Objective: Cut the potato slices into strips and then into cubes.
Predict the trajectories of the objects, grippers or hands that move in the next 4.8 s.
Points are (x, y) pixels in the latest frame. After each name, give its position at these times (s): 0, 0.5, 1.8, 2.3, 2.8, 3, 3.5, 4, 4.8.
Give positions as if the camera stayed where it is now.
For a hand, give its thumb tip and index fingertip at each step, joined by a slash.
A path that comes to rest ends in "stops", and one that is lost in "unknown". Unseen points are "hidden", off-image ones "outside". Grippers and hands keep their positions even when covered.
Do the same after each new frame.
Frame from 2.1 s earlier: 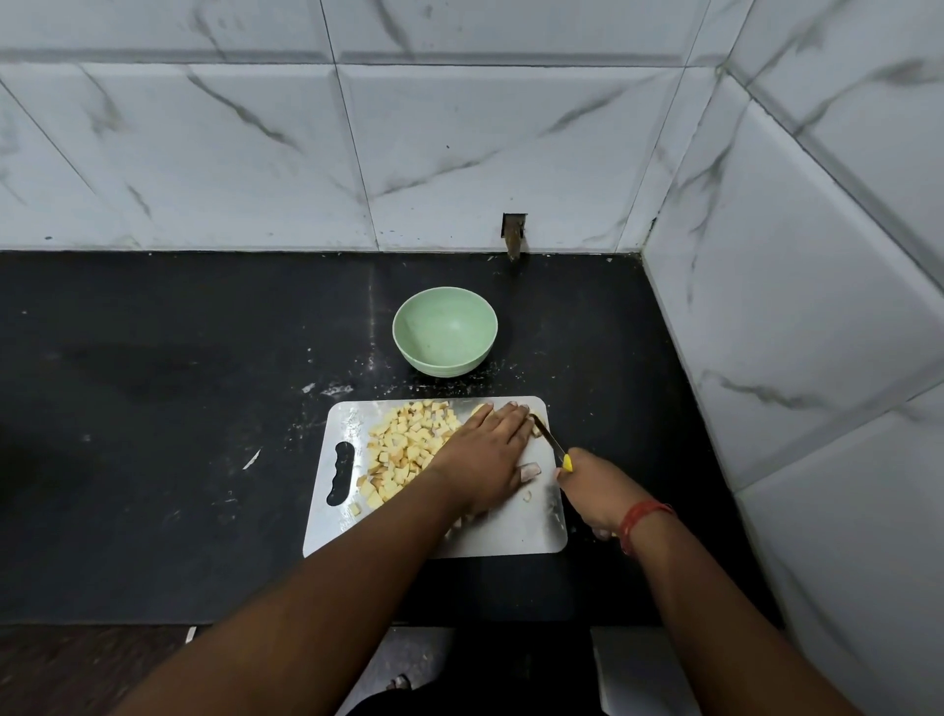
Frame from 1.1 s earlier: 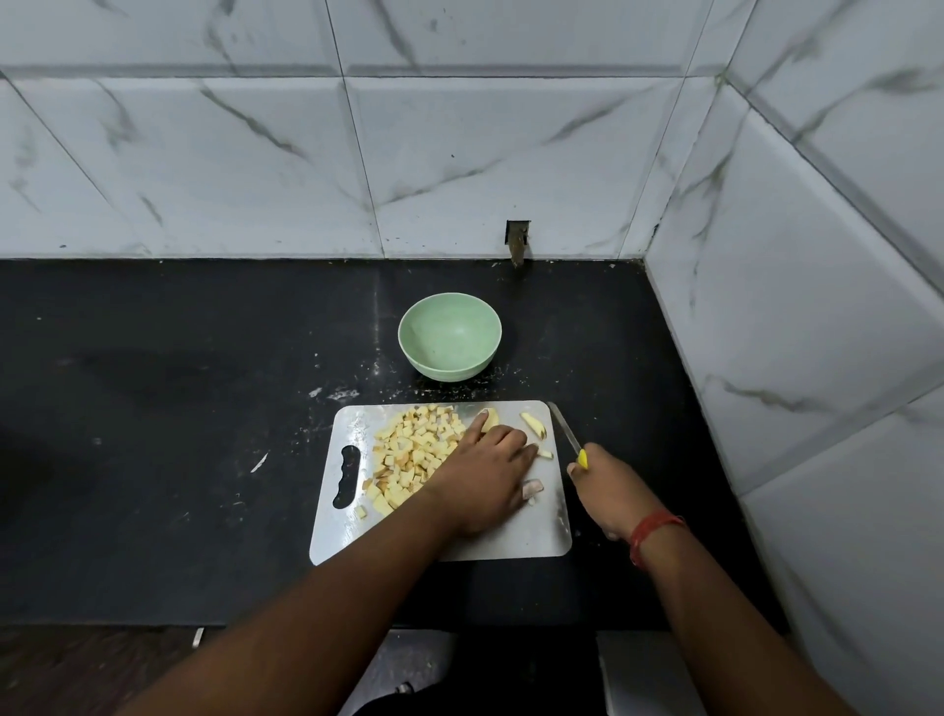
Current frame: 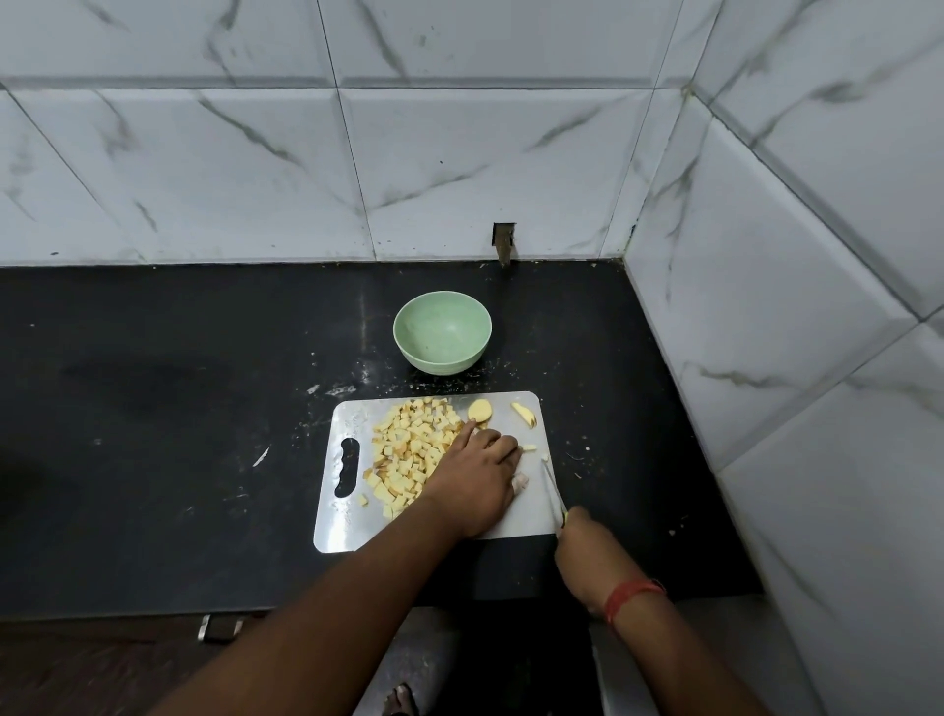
small knife with yellow handle: (562, 511) (556, 502) (541, 488) (540, 494) (583, 486) (595, 477) (562, 449) (559, 435) (554, 462)
left hand: (523, 473)/(517, 443) (524, 474)/(517, 444) (520, 477)/(514, 445) (519, 472)/(515, 443) (535, 478)/(535, 447) (547, 490)/(538, 455) (535, 436)/(525, 397) (529, 445)/(517, 413) (520, 457)/(515, 428)
right hand: (572, 539)/(568, 532) (565, 532)/(564, 522) (547, 509)/(549, 503) (545, 518)/(540, 515) (569, 502)/(575, 506) (580, 491)/(581, 496) (562, 461)/(563, 471) (557, 446)/(558, 456) (560, 480)/(559, 472)

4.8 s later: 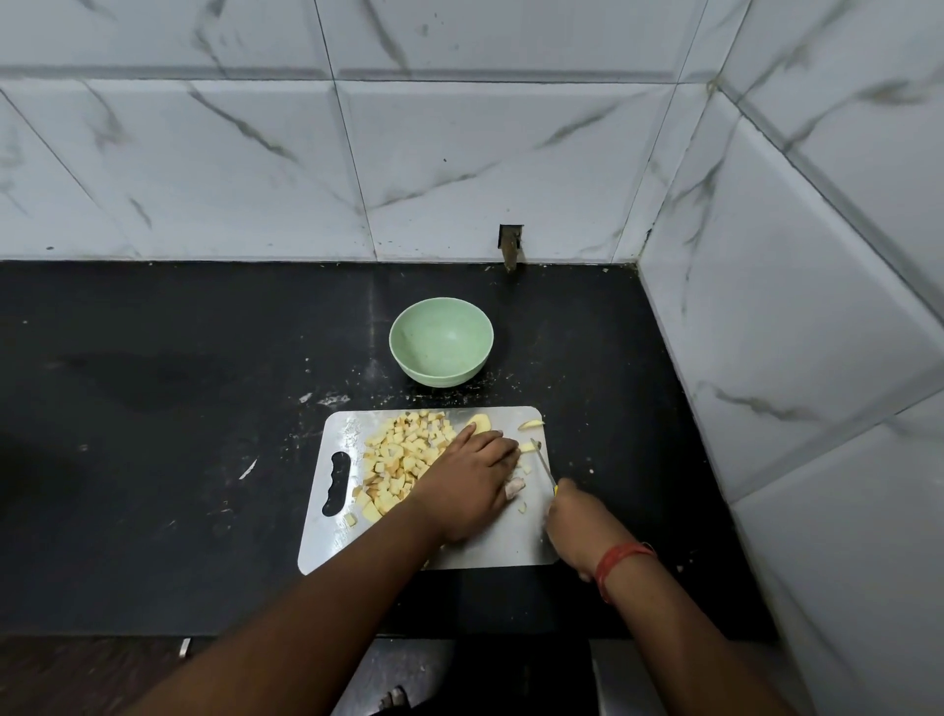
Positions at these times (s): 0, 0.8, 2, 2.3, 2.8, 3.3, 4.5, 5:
small knife with yellow handle: (555, 486) (549, 487) (567, 492) (588, 482) (581, 478) (569, 484) (551, 484) (556, 509)
potato strip with peel edge: (531, 424) (531, 424) (531, 424) (531, 424) (538, 422) (533, 447) stops
left hand: (518, 480)/(516, 446) (519, 476)/(518, 443) (518, 472)/(516, 442) (550, 493)/(546, 442) (548, 456)/(533, 411) (529, 470)/(531, 442) stops
right hand: (560, 506)/(560, 496) (551, 508)/(552, 500) (559, 506)/(559, 520) (573, 494)/(571, 507) (570, 490)/(573, 507) (563, 500)/(570, 512) (554, 504)/(553, 504) (548, 544)/(551, 555)

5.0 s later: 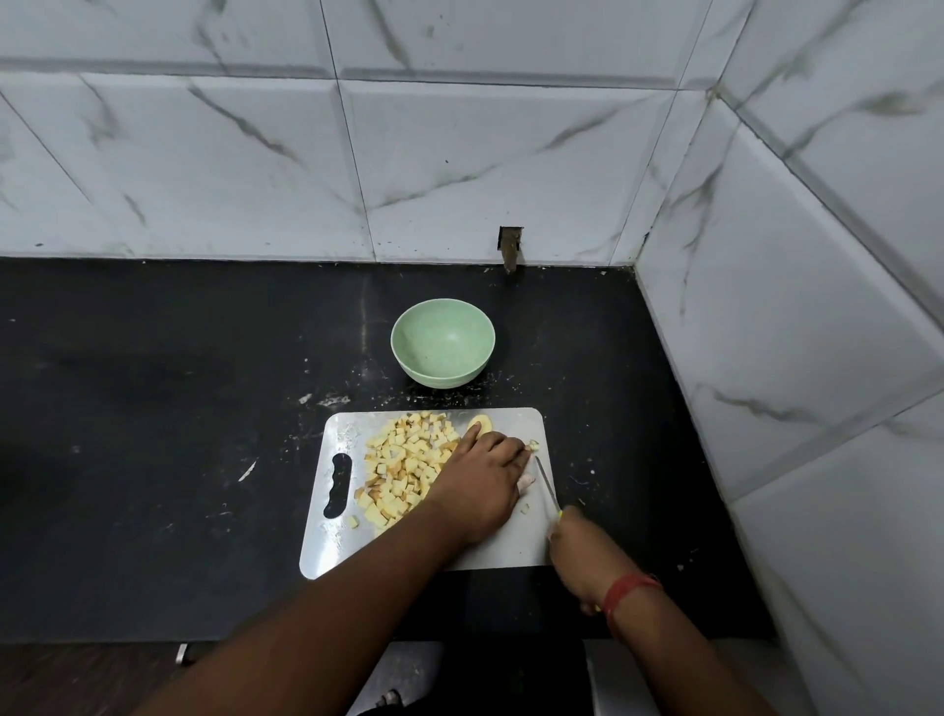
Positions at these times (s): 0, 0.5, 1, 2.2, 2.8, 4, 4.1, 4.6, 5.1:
small knife with yellow handle: (558, 509) (556, 495) (548, 488) (603, 518) (587, 534) (588, 550) (588, 551) (581, 519) (563, 504)
round potato slice: (479, 425) (479, 425) (479, 425) (479, 425) hidden (530, 470) stops
left hand: (527, 472)/(526, 440) (523, 477)/(521, 441) (524, 476)/(523, 440) (542, 483)/(523, 442) (519, 435)/(490, 421) (535, 533)/(532, 480) (523, 524)/(519, 471) (534, 516)/(530, 467) (526, 519)/(531, 482)
right hand: (550, 545)/(553, 555) (553, 507)/(557, 517) (550, 515)/(552, 512) (589, 531)/(589, 546) (574, 547)/(583, 567) (571, 563)/(580, 583) (571, 565)/(577, 584) (570, 533)/(574, 546) (559, 519)/(566, 524)

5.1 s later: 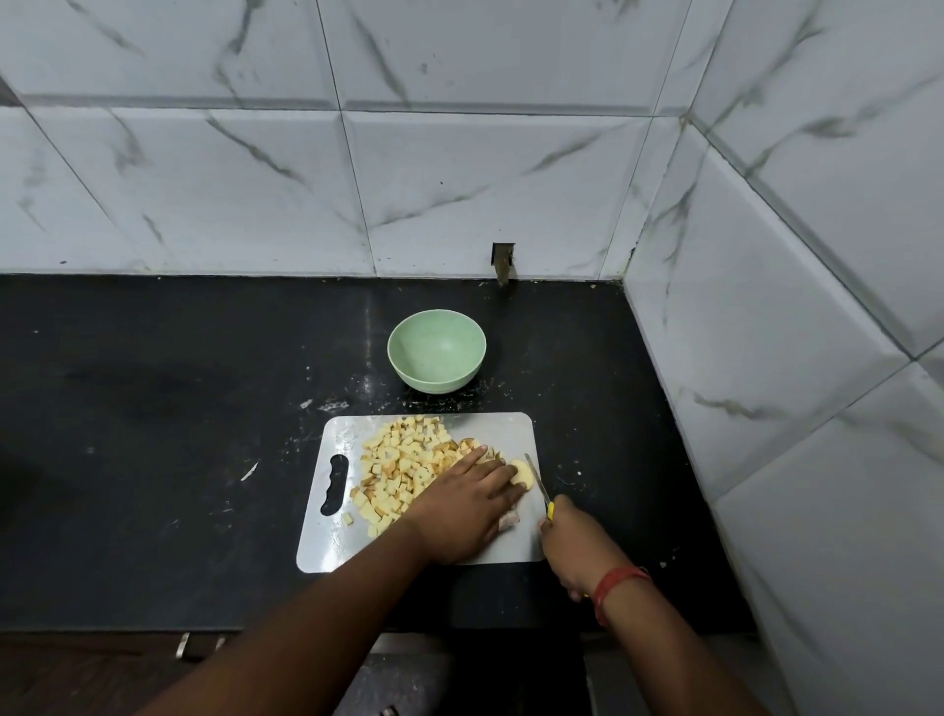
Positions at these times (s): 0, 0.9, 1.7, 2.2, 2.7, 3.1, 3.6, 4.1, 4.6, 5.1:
small knife with yellow handle: (549, 502) (562, 546) (537, 502) (534, 502) (550, 526) (535, 509) (534, 518) (567, 502) (552, 480) (529, 457)
right hand: (545, 515)/(552, 521) (560, 568)/(562, 567) (542, 522)/(540, 517) (547, 532)/(544, 514) (555, 551)/(553, 545) (541, 531)/(541, 520) (539, 543)/(538, 533) (556, 513)/(562, 526) (546, 496)/(550, 493) (532, 486)/(522, 472)

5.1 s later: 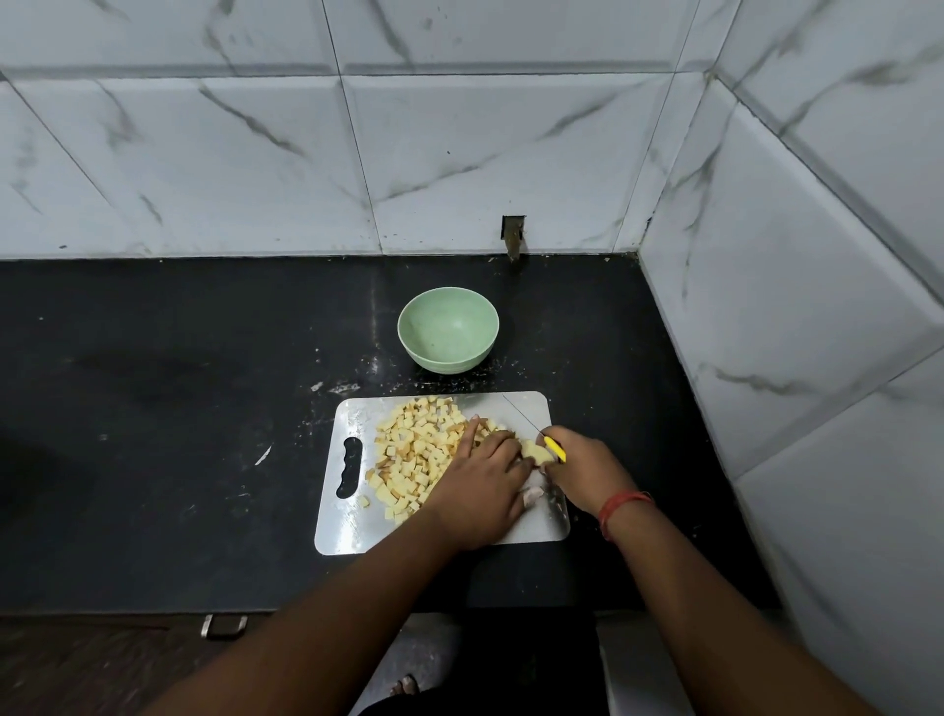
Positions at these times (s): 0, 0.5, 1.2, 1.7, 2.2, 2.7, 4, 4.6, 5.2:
small knife with yellow handle: (546, 437) (541, 426) (568, 480) (557, 502) (557, 504) (566, 536) (561, 523) (554, 516) (562, 544)
round potato slice: (538, 453) (530, 441) (525, 432) stops
left hand: (533, 490)/(521, 461) (530, 494)/(522, 467) (528, 501)/(518, 464) (526, 497)/(521, 456) (525, 488)/(521, 454) (526, 490)/(521, 454) (523, 499)/(522, 463) (518, 499)/(521, 460) (524, 511)/(520, 477)
right hand: (550, 466)/(539, 452) (546, 447)/(540, 437) (561, 491)/(561, 497) (563, 531)/(563, 525) (564, 529)/(565, 524) (569, 567)/(571, 544) (563, 548)/(566, 545) (560, 547)/(561, 534) (564, 574)/(563, 571)

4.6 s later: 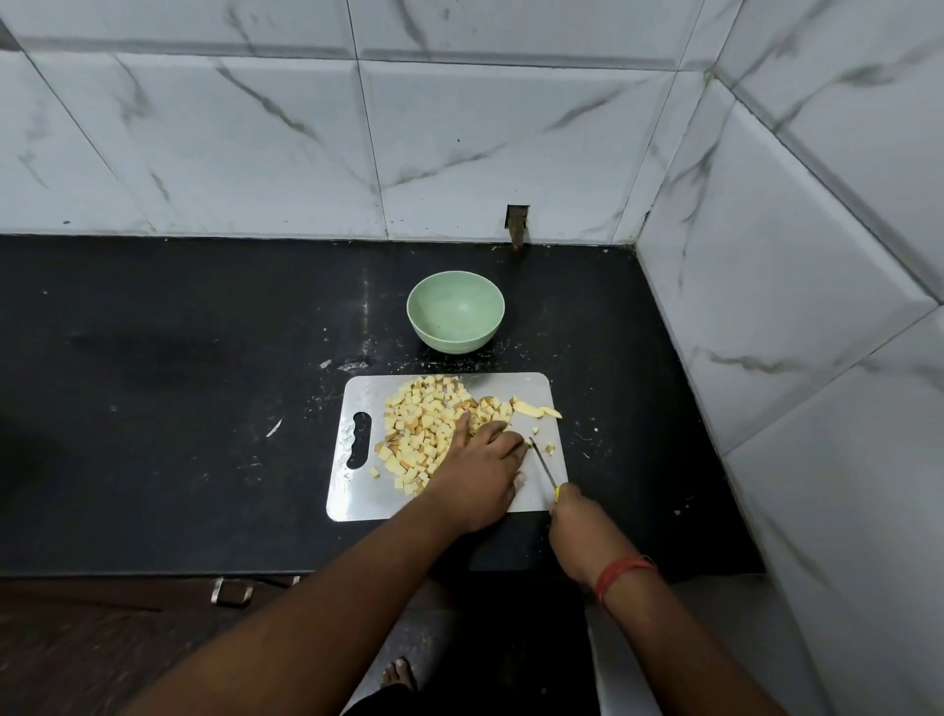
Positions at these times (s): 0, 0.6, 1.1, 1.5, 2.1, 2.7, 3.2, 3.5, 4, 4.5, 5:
small knife with yellow handle: (556, 487) (564, 513) (595, 510) (608, 495) (585, 466) (629, 444) (651, 437) (660, 440) (641, 430) (624, 428) (617, 435)
left hand: (522, 471)/(525, 436) (528, 482)/(524, 451) (537, 473)/(542, 440) (541, 469)/(531, 443) (512, 400)/(531, 407) (548, 416)/(548, 406) (578, 441)/(579, 429) (568, 454)/(583, 426) (491, 420)/(510, 392) (537, 430)/(558, 401) (528, 468)/(545, 436)
right hand: (562, 516)/(562, 504) (566, 540)/(565, 538) (584, 520)/(581, 531) (598, 504)/(596, 513) (578, 471)/(575, 483) (606, 452)/(605, 456) (629, 441)/(621, 444) (636, 445)/(630, 451) (618, 436)/(613, 443) (601, 436)/(602, 447) (598, 445)/(597, 459)

